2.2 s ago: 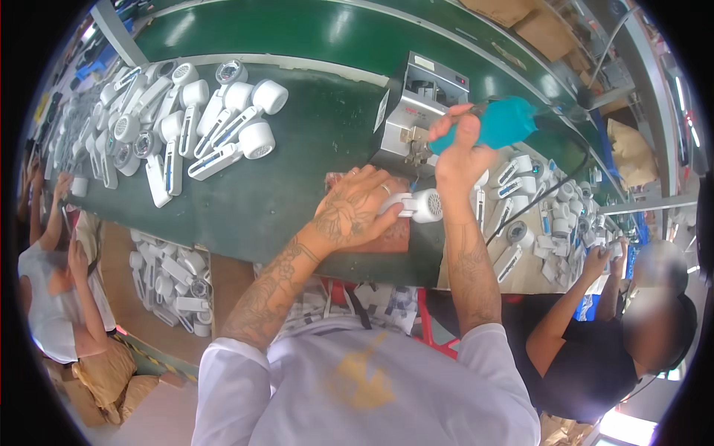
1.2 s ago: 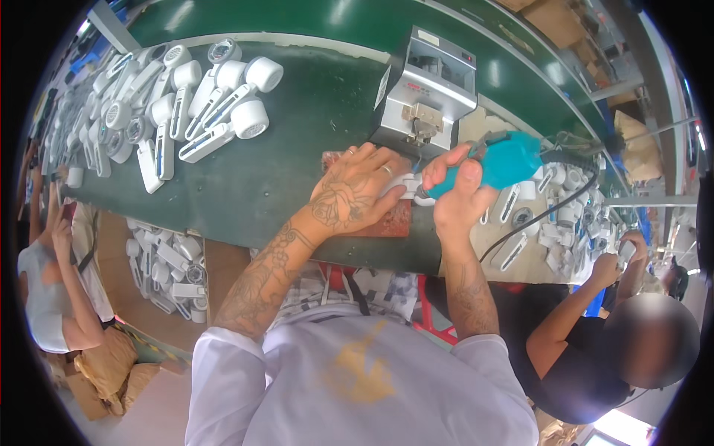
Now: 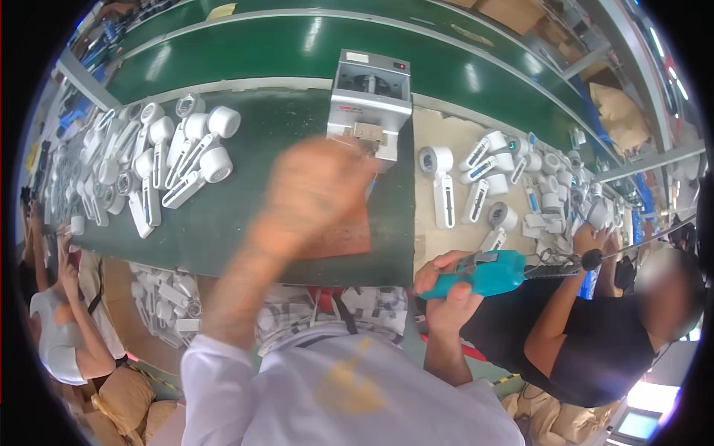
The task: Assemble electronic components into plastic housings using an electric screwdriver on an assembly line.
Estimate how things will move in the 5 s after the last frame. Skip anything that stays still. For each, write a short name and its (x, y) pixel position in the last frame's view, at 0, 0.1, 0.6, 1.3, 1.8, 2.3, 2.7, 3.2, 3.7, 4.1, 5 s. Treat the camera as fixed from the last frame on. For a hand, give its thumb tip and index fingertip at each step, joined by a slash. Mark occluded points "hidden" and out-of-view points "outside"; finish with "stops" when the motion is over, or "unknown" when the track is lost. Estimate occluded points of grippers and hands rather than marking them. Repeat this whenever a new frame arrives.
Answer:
teal electric screwdriver: (477, 275) (480, 282) (491, 267) (433, 186) (432, 188) (428, 107) (391, 106) (406, 106) (412, 140) (406, 140) (433, 155)
white handheld fan: (440, 180) (440, 180) (415, 215) (360, 230) (361, 231) (358, 204) stops
left hand: (360, 161)/(345, 155) (443, 197)/(422, 187) (400, 219)/(397, 202) (359, 233)/(351, 211) (362, 235)/(354, 219) (353, 211)/(352, 190) (356, 217)/(353, 188) (357, 218)/(356, 188) (356, 218)/(354, 188) (356, 216)/(352, 186) (350, 211)/(354, 187)
right hand: (463, 291)/(440, 258) (469, 299)/(445, 265) (479, 276)/(461, 245) (420, 197)/(391, 163) (408, 198)/(387, 167) (403, 100)/(384, 101) (371, 107)/(364, 117) (379, 101)/(373, 108) (382, 140)/(372, 140) (381, 141)/(372, 147) (403, 147)/(387, 146)

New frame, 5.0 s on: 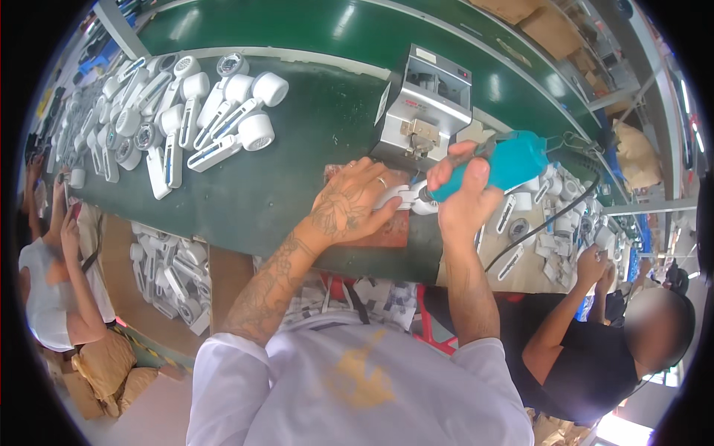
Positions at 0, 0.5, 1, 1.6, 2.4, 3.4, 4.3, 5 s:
teal electric screwdriver: (495, 166) (480, 176) (520, 243) (507, 301) (511, 262) (486, 130) (470, 139) (492, 113)
white handheld fan: (404, 197) (404, 196) (360, 187) hidden hidden hidden hidden hidden
white handheld fan: (481, 226) (481, 226) (481, 226) (481, 226) (424, 219) (405, 198) stops
left hand: (394, 202)/(400, 179) (396, 200)/(402, 179) (343, 201)/(335, 174) (432, 215)/(423, 200) (405, 228)/(406, 210) (398, 197)/(400, 186) (396, 197)/(396, 185) (392, 192)/(397, 183)
right hand: (473, 153)/(452, 148) (459, 171)/(441, 170) (528, 245)/(491, 218) (493, 320)/(471, 282) (503, 273)/(477, 239) (464, 120)/(447, 121) (454, 133)/(437, 138) (465, 101)/(450, 97)

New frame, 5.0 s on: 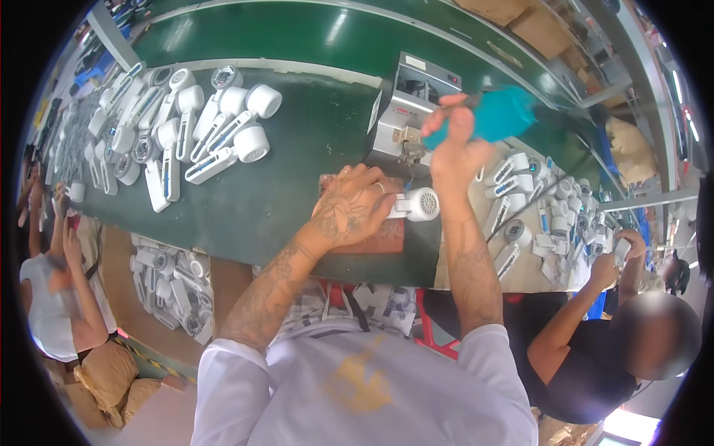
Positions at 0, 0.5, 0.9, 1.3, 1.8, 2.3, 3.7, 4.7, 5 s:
teal electric screwdriver: (486, 119) (489, 154) (481, 180) (476, 182) (491, 203) (508, 289) (503, 297) (529, 251) (505, 147)
white handheld fan: (403, 205) (402, 208) (403, 205) (401, 206) (407, 215) (394, 224) hidden hidden hidden
white handheld fan: hidden hidden hidden hidden hidden (468, 209) (468, 209) (409, 229) (406, 225)
left hand: (389, 200)/(394, 191) (390, 201)/(390, 194) (391, 202)/(395, 194) (390, 203)/(394, 194) (393, 219)/(401, 200) (377, 242)/(370, 229) (441, 191)/(423, 179) (399, 245)/(400, 229) (401, 229)/(403, 206)
right hand: (459, 109)/(445, 105) (469, 143)/(445, 143) (456, 176)/(440, 170) (455, 182)/(437, 176) (473, 195)/(454, 192) (506, 305)/(477, 269) (486, 309)/(468, 277) (535, 261)/(488, 221) (500, 144)/(466, 126)

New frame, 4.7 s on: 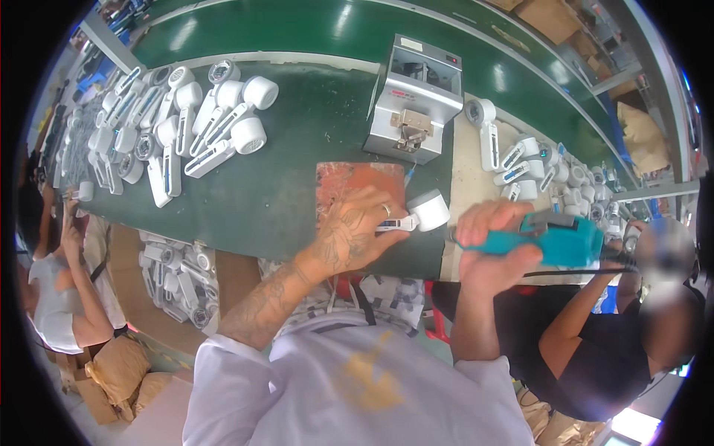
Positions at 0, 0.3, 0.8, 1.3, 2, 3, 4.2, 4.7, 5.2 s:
teal electric screwdriver: (535, 242) (506, 127) (469, 103) (483, 153) (492, 114) (487, 180) (499, 289) (516, 332) (521, 276)
white handheld fan: (411, 219) (407, 214) (402, 204) (404, 206) (405, 203) (405, 204) hidden hidden hidden
white handheld fan: (485, 129) (485, 129) (485, 129) (485, 129) (485, 129) (485, 129) (485, 129) (480, 122) (464, 180)
left hand: (400, 236)/(401, 218) (402, 219)/(404, 194) (400, 215)/(401, 187) (402, 216)/(400, 186) (400, 210)/(397, 185) (395, 212)/(400, 186) (119, 95)/(117, 85) (498, 145)/(474, 120) (450, 199)/(452, 183)
right hand: (542, 253)/(491, 209) (499, 122)/(464, 106) (451, 97)/(435, 102) (464, 151)/(440, 143) (467, 103)/(446, 101) (466, 185)/(441, 169) (493, 304)/(461, 267) (502, 354)/(487, 308) (510, 289)/(493, 259)

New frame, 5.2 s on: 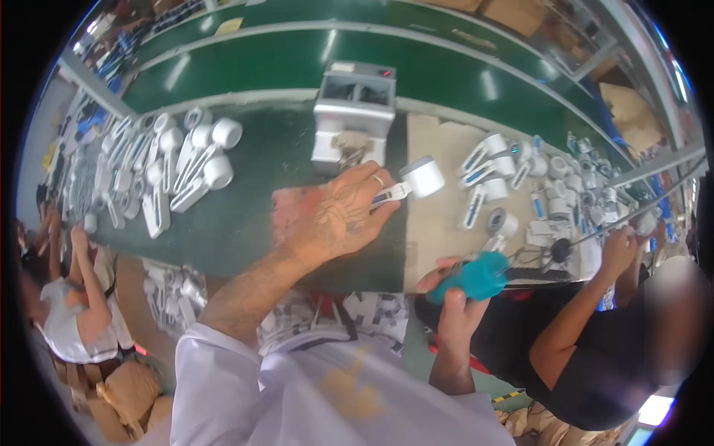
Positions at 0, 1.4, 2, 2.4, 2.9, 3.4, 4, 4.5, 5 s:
teal electric screwdriver: (473, 278) (384, 146) (368, 139) (424, 178) (437, 192) (590, 249) (426, 225) (448, 189) (420, 152)
white handheld fan: (405, 186) (345, 214) (325, 212) (349, 211) (331, 215) (349, 207) (352, 211) (352, 216) (353, 210)
left hand: (392, 207)/(391, 191) (344, 224)/(343, 195) (331, 218)/(331, 199) (336, 219)/(331, 196) (335, 227)/(330, 192) (334, 221)/(337, 193) (329, 230)/(338, 196) (333, 235)/(338, 199) (333, 219)/(342, 197)
right hand: (454, 292)/(444, 263) (355, 148)/(350, 150) (347, 161)/(359, 136) (414, 198)/(419, 183) (428, 223)/(427, 205) (570, 253)/(616, 233) (412, 241)/(438, 206) (432, 189)/(409, 187) (402, 153)/(387, 176)

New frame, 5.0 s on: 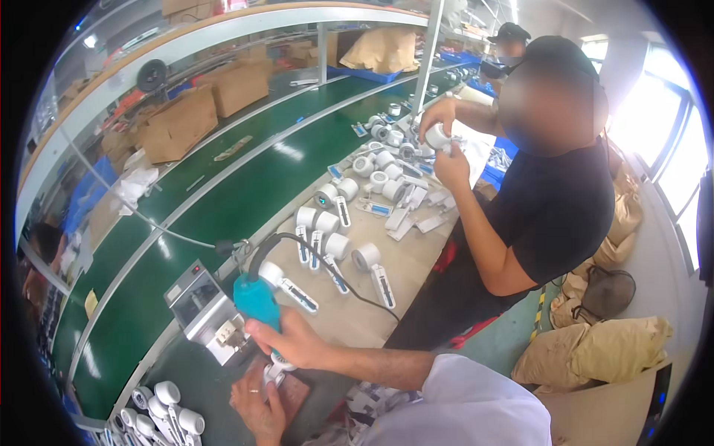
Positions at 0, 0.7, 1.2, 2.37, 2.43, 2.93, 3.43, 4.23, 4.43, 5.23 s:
teal electric screwdriver: (258, 309) (250, 300) (208, 317) (261, 346) (259, 346) (255, 338) (362, 347) (413, 337) (407, 335) (332, 352)
white handheld fan: (276, 370) (275, 371) (277, 376) (275, 375) (274, 375) (267, 380) outside hidden hidden hidden
white handheld fan: (286, 285) (286, 285) (286, 285) (286, 285) (286, 285) (286, 285) (286, 285) (286, 285) (276, 283) (279, 379)
left hand: (275, 386)/(263, 369) (273, 385)/(261, 367) (276, 384)/(262, 369) (276, 384)/(261, 368) (276, 384)/(261, 368) (276, 385)/(258, 371) outside (311, 277)/(284, 288) (297, 286)/(281, 289) (291, 391)/(275, 379)
right hand: (249, 325)/(261, 340) (237, 326)/(234, 323) (199, 338)/(206, 321) (256, 361)/(249, 350) (255, 362)/(250, 351) (254, 363)/(255, 356) (370, 351)/(340, 357) (411, 365)/(390, 340) (406, 365)/(385, 340) (330, 372)/(311, 355)

